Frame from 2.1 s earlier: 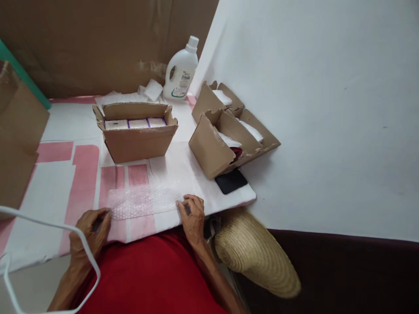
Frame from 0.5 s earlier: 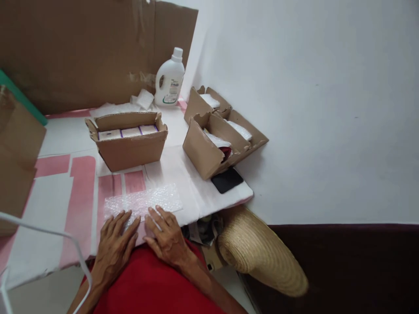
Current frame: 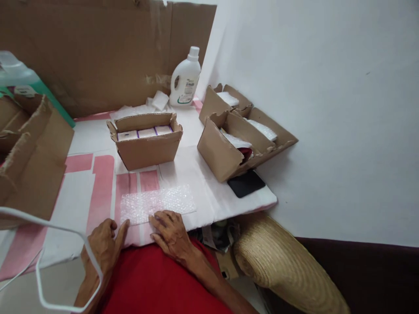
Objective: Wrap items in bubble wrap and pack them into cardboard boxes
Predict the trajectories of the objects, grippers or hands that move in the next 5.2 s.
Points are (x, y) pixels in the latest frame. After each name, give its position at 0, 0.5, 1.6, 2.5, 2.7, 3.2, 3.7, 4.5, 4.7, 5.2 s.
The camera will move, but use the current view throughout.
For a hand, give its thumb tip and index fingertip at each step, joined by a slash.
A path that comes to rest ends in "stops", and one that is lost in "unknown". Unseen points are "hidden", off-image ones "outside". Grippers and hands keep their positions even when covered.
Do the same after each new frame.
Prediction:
bubble wrap sheet: (158, 204) (159, 204) (170, 197) (173, 199) (174, 198) (174, 199) (173, 200) (183, 178) (170, 140) (154, 138)
left hand: (126, 223)/(116, 230) (131, 219)/(127, 224) (161, 213)/(163, 210) (172, 219)/(171, 217) (170, 215)/(173, 205) (176, 219)/(185, 204) (173, 216)/(180, 207) (172, 173)/(167, 178) (143, 139)/(143, 141) (140, 128)/(142, 138)
right hand: (151, 236)/(149, 218) (151, 235)/(149, 218) (168, 224)/(162, 212) (178, 215)/(175, 215) (183, 211)/(180, 208) (188, 212)/(187, 213) (174, 216)/(181, 195) (191, 178)/(186, 172) (175, 133)/(173, 133) (153, 133)/(157, 129)

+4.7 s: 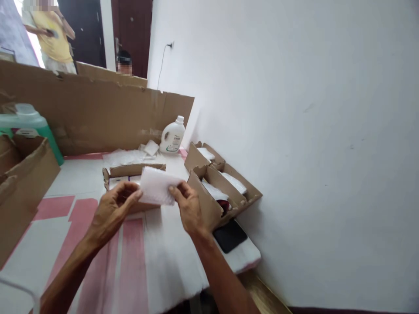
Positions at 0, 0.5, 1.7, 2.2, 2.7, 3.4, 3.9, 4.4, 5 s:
bubble wrap sheet: (159, 187) (145, 182) (193, 159) stops
cardboard box of white and purple packs: (128, 181) (128, 181) (143, 181) (180, 158) (185, 162) stops
cardboard box of red and brown packets: (27, 166) (27, 166) (27, 166) (27, 166) (27, 166) (27, 166) (32, 164) (71, 173) (122, 185)
bubble wrap sheet: hidden hidden hidden hidden hidden (142, 161) (142, 161) (145, 162) (163, 146)
left hand: (141, 194)/(138, 193) (136, 177)/(135, 185) (121, 192)/(114, 186) (168, 154)/(165, 153) (181, 171)/(171, 163) (123, 174)/(118, 165) (48, 160)/(41, 168) unknown
right hand: (167, 189)/(165, 187) (146, 181)/(150, 178) (162, 204)/(170, 188) (175, 181)/(191, 172) (179, 208)/(186, 194) (174, 210)/(176, 205) (149, 170)/(149, 164) (153, 164)/(151, 166) (172, 139)/(174, 144)

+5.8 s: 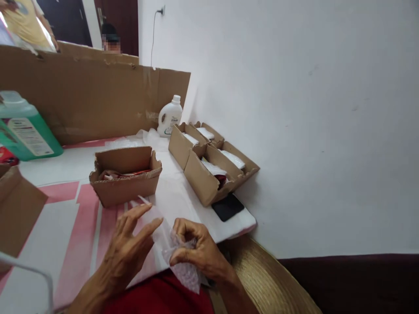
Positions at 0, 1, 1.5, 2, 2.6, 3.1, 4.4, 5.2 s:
bubble wrap sheet: (175, 253) (158, 244) (154, 247) (151, 250) (149, 234) (149, 233) (149, 231) (151, 240)
left hand: (147, 230)/(158, 220) (138, 256)/(141, 231) (135, 266)/(134, 232) (113, 280)/(130, 255) (120, 262)/(119, 263) (124, 248)/(122, 248) (128, 256)/(133, 251) (134, 267)/(138, 255)
right hand: (166, 255)/(186, 245) (114, 276)/(125, 229) (174, 258)/(176, 221) (184, 258)/(175, 241) (180, 234)/(182, 243) (176, 227)/(180, 237) (151, 255)/(147, 250) (161, 260)/(156, 260)

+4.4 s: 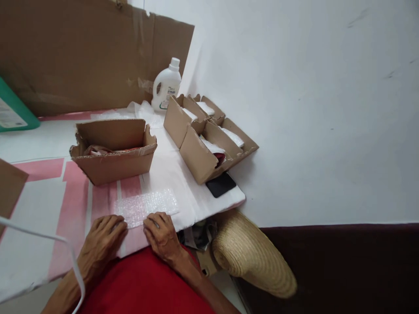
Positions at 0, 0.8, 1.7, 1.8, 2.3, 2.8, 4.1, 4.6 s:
bubble wrap sheet: (144, 208) (145, 217) (147, 216) (148, 216) (150, 215) (149, 210) (104, 124) (112, 147)
left hand: (123, 232)/(128, 227) (130, 242)/(133, 231) (136, 241)/(140, 229) (136, 244)/(142, 232) (133, 238)/(143, 229) (140, 212)/(139, 199) (82, 148)/(78, 127) (65, 168)/(67, 156)
right hand: (146, 230)/(143, 225) (156, 234)/(151, 234) (161, 231)/(157, 226) (161, 231)/(157, 224) (157, 241)/(159, 222) (160, 209)/(160, 202) (130, 130)/(123, 132) (132, 157)/(126, 152)

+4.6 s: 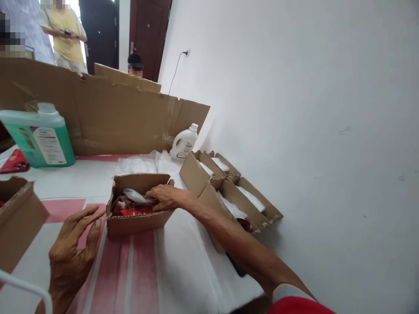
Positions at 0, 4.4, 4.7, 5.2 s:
bubble wrap sheet: (137, 196) (214, 220) stops
cardboard box of red packets: (18, 218) (120, 191) (120, 192) (122, 194)
bubble wrap sheet: hidden hidden (163, 153) (190, 210)
left hand: (101, 223)/(105, 210) (116, 209)/(130, 195) (115, 212)/(129, 196) (128, 239)/(113, 208)

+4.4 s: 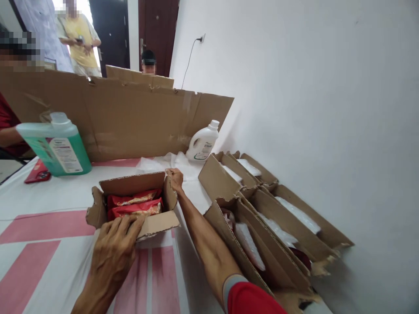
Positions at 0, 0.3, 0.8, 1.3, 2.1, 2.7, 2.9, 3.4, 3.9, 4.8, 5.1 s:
cardboard box of red packets: (132, 208) (133, 211) (134, 216) stops
bubble wrap sheet: hidden (179, 160) (226, 258) outside outside outside outside outside outside outside outside
left hand: (129, 232)/(144, 215) (128, 236)/(142, 216) (141, 297)/(121, 253) outside/(157, 280) outside/(145, 311) outside outside outside outside outside outside

